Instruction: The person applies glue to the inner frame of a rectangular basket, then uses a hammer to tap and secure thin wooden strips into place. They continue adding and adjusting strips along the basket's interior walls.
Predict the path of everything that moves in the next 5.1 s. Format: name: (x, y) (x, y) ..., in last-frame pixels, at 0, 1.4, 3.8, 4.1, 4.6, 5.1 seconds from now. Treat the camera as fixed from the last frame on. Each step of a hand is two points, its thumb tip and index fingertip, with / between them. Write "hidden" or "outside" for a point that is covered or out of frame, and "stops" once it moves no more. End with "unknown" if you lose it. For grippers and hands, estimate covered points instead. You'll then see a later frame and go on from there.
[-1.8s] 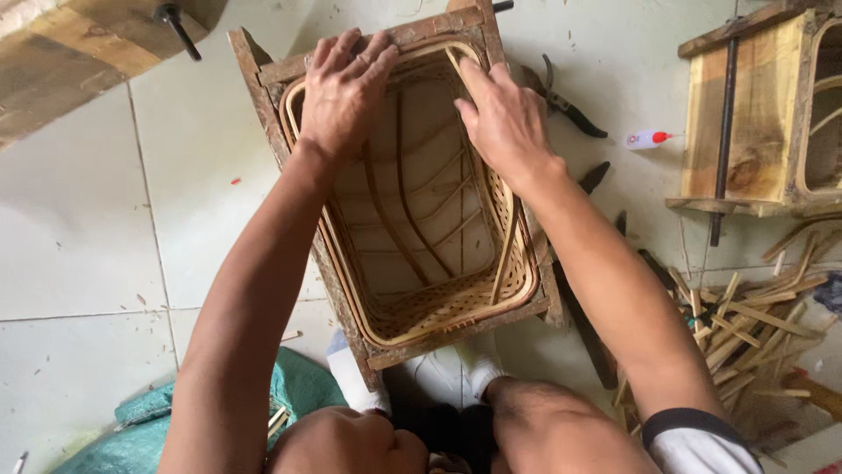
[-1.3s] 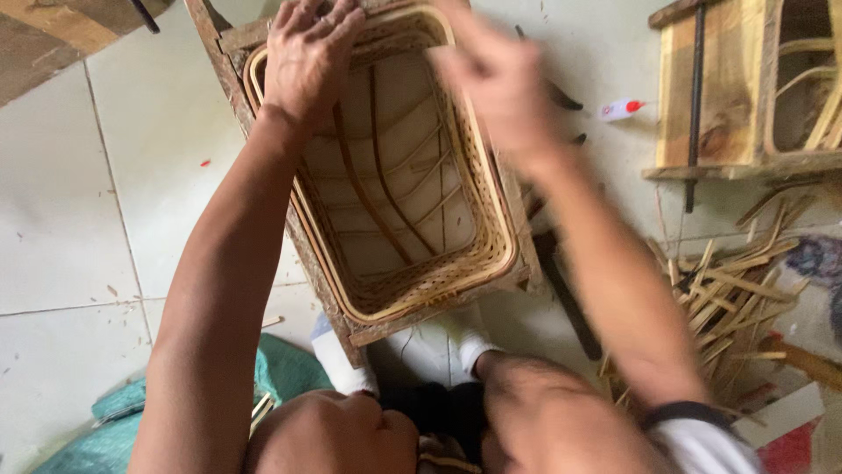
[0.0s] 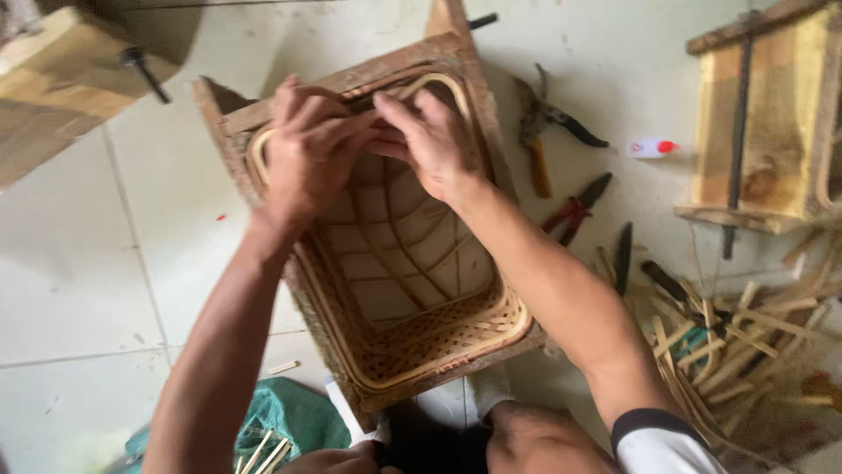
dark hammer: (589, 334) (589, 334) (559, 371) (546, 385) (609, 346) (652, 334)
right hand: (384, 101)/(387, 104) (453, 114)/(502, 44) (554, 383)/(545, 360) (524, 385)/(511, 350) (589, 348)/(593, 327) (639, 359)/(627, 339)

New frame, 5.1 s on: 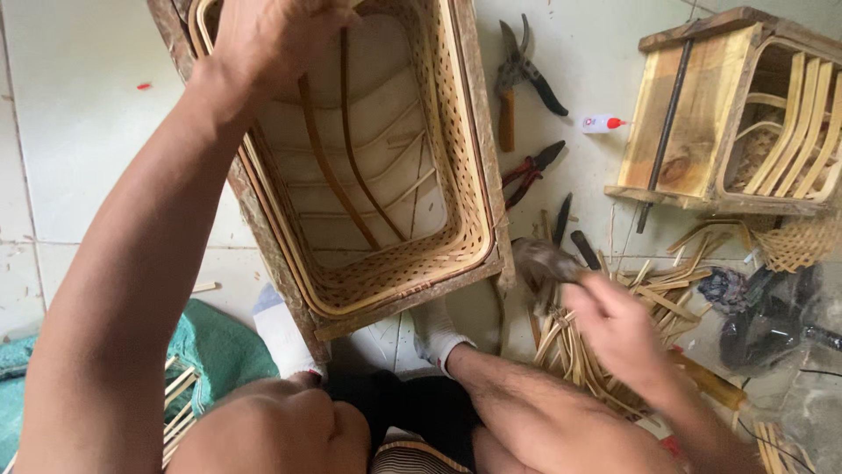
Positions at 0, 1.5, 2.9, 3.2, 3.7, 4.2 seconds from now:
woven basket in wooden mold frame: (353, 145) (356, 136) (349, 150) (352, 153) (344, 154) (340, 159)
dark hammer: (579, 279) (420, 268) (470, 94) stops
left hand: (341, 7)/(334, 8) (339, 15)/(337, 15) (322, 24)/(315, 17) (324, 25)/(315, 21) (315, 32)/(306, 22) (305, 30)/(292, 26)
right hand: (568, 298)/(558, 282) (412, 281)/(410, 248) (468, 58)/(475, 27) (399, 184)/(391, 169) (241, 183)/(222, 162) (239, 193)/(231, 188)

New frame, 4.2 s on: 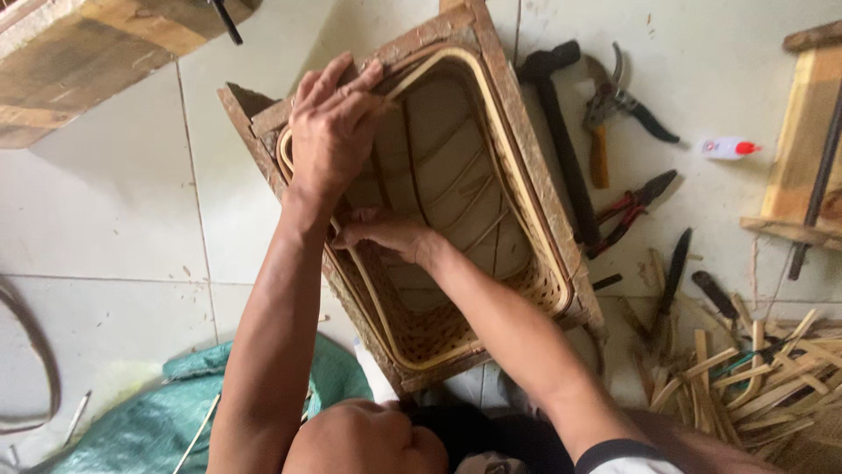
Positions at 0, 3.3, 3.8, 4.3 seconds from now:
woven basket in wooden mold frame: (424, 211) hidden hidden (402, 200)
curved bamboo strip: hidden (691, 441) (698, 446) (651, 404)
right hand: (340, 244)/(335, 239) (718, 422)/(716, 428) (724, 406)/(719, 401) (679, 367)/(680, 372)

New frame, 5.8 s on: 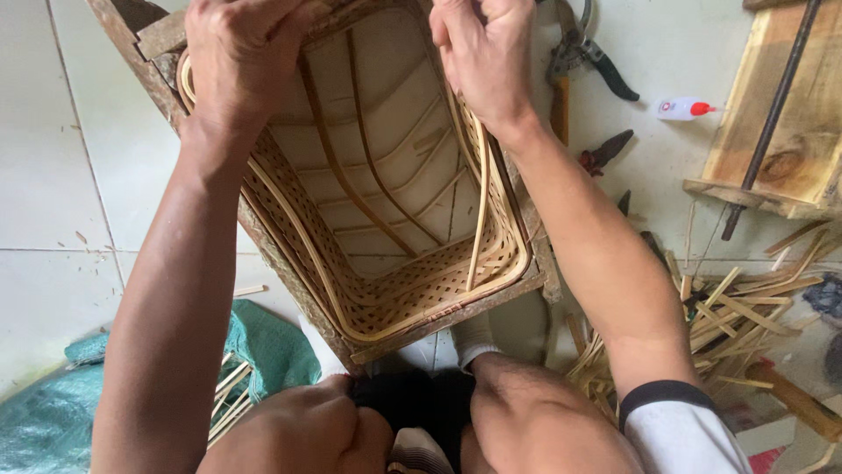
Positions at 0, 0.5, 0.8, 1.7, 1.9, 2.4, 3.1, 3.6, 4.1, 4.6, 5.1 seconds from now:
woven basket in wooden mold frame: (366, 158) (365, 159) (362, 157) (365, 155) (365, 161) (363, 165) (367, 165) (377, 163) (383, 157) (364, 179) (374, 194)
dark hammer: (517, 88) (517, 88) (517, 88) (517, 88) (517, 88) (517, 88) (558, 41) (526, 59) (402, 40) (536, 237) (332, 271)
curved bamboo strip: (483, 171) (477, 172) (463, 151) (460, 163) (451, 158) (426, 134) stops
left hand: (317, 2)/(306, 10) (302, 4)/(309, 11) outside (303, 16)/outside (305, 23)/outside (304, 38)/outside (304, 15)/outside (293, 34)/outside (256, 23)/(229, 2) (208, 106)/(179, 110) (217, 198)/(181, 197)
right hand: outside/(438, 35) outside/(437, 37) (386, 16)/outside (358, 50)/(348, 18) (350, 53)/(339, 19) (535, 74)/(542, 50) (535, 31)/(522, 47) (501, 44)/(494, 62) (359, 15)/(364, 30) (512, 152)/(484, 193) (317, 197)/(287, 218)

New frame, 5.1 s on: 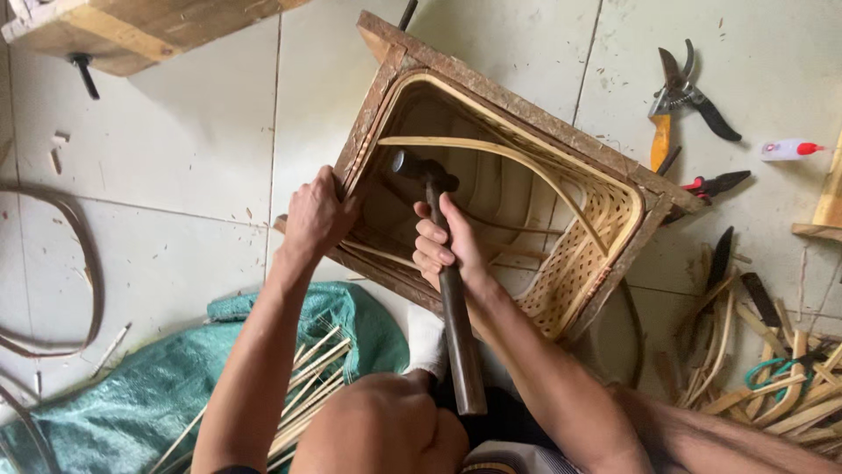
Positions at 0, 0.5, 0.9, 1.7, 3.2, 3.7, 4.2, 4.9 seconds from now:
woven basket in wooden mold frame: (487, 204) (486, 194) (489, 196) (418, 196) (406, 201) (410, 195) (412, 195) (421, 199)
dark hammer: (445, 263) (442, 259) (407, 161) (686, 201) (645, 348) (669, 314) (664, 270) (664, 270)
left hand: (360, 192)/(333, 188) (359, 194)/(334, 189) (376, 161)/(357, 157) (435, 133)/(401, 75) (459, 303)/(487, 270) (548, 287)/(542, 274) (558, 265)/(543, 264) (551, 291)/(545, 278)
right hand: (443, 196)/(418, 210) (432, 202)/(401, 223) (394, 152)/(405, 151) (658, 187)/(648, 162) (616, 342)/(622, 309) (649, 304)/(664, 280) (662, 289)/(671, 278) (686, 153)/(768, 150)

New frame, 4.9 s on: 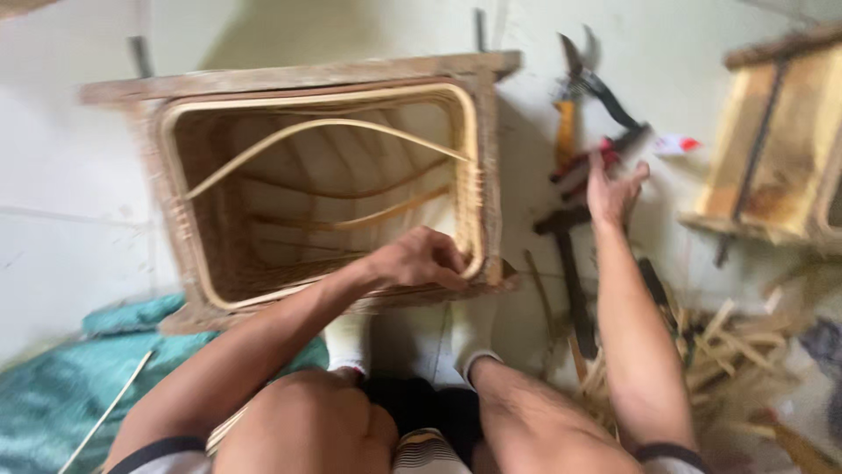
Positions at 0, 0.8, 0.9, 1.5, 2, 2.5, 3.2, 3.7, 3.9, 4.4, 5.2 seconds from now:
woven basket in wooden mold frame: (326, 195) (327, 183) (324, 184) (338, 180) (340, 178) (344, 162) (334, 159) (327, 162) (328, 166) (327, 164) (314, 198)
red-handled pliers: (603, 155) (678, 157) (699, 151) (491, 220) (485, 221) (554, 177) (252, 166) (232, 168) (232, 172) (354, 134) (536, 229)
left hand: (461, 286)/(457, 273) (450, 283)/(452, 269) (451, 284)/(451, 272) (466, 276)/(462, 270) (468, 275)/(470, 273) (229, 228)/(155, 216) (231, 195)/(170, 176) (217, 193)/(171, 177) (217, 194)/(175, 179) (210, 187)/(162, 167) (436, 113)/(397, 87)
right hand: (587, 147)/(655, 145) (649, 179)/(655, 170) (661, 193)/(663, 176) (541, 217)/(516, 201) (531, 223)/(526, 197) (578, 224)/(548, 195) (285, 181)/(295, 177) (270, 179)/(294, 167) (276, 180)/(299, 168) (395, 174)/(379, 172) (535, 240)/(536, 227)

